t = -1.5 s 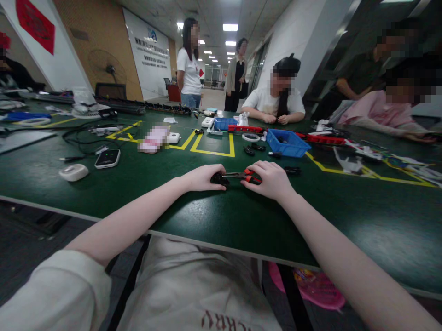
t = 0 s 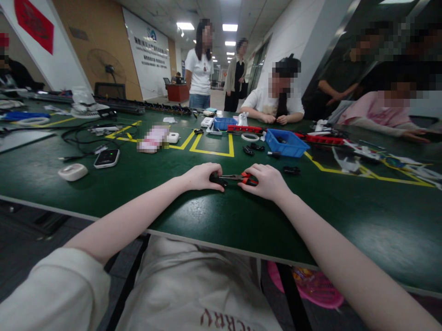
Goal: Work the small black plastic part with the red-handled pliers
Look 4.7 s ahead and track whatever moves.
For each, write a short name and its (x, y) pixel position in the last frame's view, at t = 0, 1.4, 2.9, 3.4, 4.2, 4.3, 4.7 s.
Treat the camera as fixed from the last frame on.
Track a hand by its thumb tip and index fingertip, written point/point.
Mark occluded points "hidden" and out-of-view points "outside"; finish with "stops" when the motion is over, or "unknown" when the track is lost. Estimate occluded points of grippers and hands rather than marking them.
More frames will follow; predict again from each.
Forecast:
left hand: (224, 191)/(219, 178) (222, 187)/(223, 177) (223, 184)/(226, 174) stops

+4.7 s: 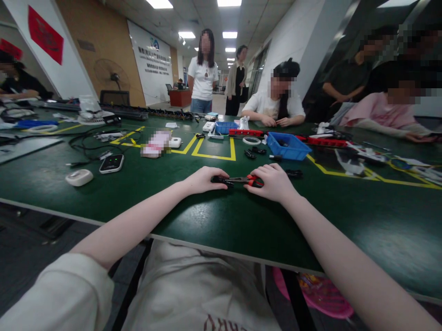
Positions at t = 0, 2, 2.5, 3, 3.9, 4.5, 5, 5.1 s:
red-handled needle-nose pliers: (249, 181) (260, 187) (261, 181) (254, 156) (256, 170) (270, 165) (275, 160) (275, 159)
small black plastic part: (220, 180) (229, 171) (227, 171) (227, 169) (227, 169) (233, 166) (235, 172) (236, 172)
left hand: (227, 187)/(230, 178) (229, 175)/(238, 169) (224, 175)/(234, 169) (227, 174)/(232, 168) (225, 172)/(234, 160) (235, 167)/(238, 165) (240, 175)/(242, 168) (240, 175)/(242, 169)
right hand: (246, 184)/(252, 179) (258, 192)/(255, 181) (269, 188)/(271, 176) (258, 157)/(272, 136) (266, 162)/(268, 164) (284, 156)/(285, 157) (288, 151)/(291, 152) (288, 151)/(290, 151)

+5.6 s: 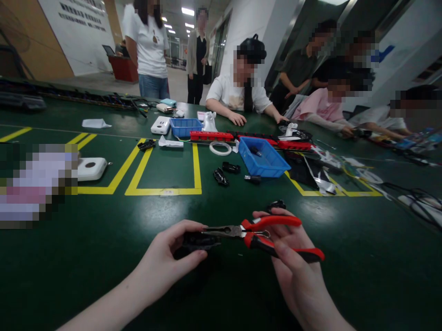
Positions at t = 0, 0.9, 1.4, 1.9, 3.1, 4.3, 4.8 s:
red-handled needle-nose pliers: (252, 233) (248, 229) (245, 229) (247, 229) (242, 229) stops
small black plastic part: (197, 242) (197, 237) (198, 238) (197, 236) (196, 235) stops
left hand: (203, 251)/(206, 230) (204, 247)/(205, 223) (204, 247)/(205, 224) (202, 246)/(204, 224) (202, 246)/(205, 224) (202, 243)/(204, 223) (202, 242)/(202, 222)
right hand: (276, 233)/(273, 210) (269, 225)/(267, 209) (267, 225)/(264, 209) (268, 225)/(268, 209) (261, 224)/(259, 211) stops

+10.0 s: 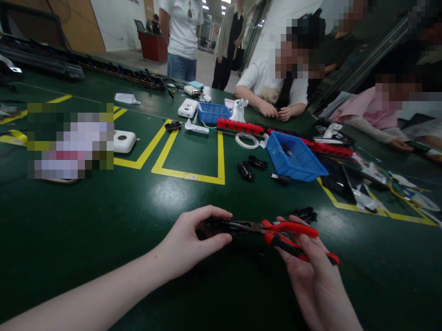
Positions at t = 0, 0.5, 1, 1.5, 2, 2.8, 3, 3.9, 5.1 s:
right hand: (298, 227)/(292, 217) (301, 226)/(294, 217) (305, 228)/(297, 218) (309, 228)/(299, 218) (306, 228)/(299, 219) (300, 223)/(295, 216) (301, 222)/(295, 215) (298, 230)/(302, 215) (288, 221)/(280, 220)

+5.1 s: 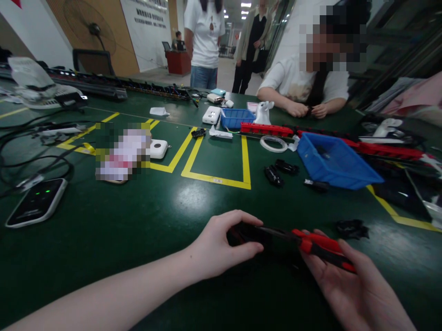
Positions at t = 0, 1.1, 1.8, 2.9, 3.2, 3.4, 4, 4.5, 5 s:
red-handled needle-nose pliers: (305, 242) (308, 240) (306, 240) (317, 244) (319, 243) (316, 242) stops
right hand: (330, 236)/(319, 233) (335, 232)/(326, 225) (332, 230)/(321, 226) (352, 237)/(340, 230) (354, 237)/(345, 229) (346, 235)/(339, 229) (345, 237)/(338, 231) stops

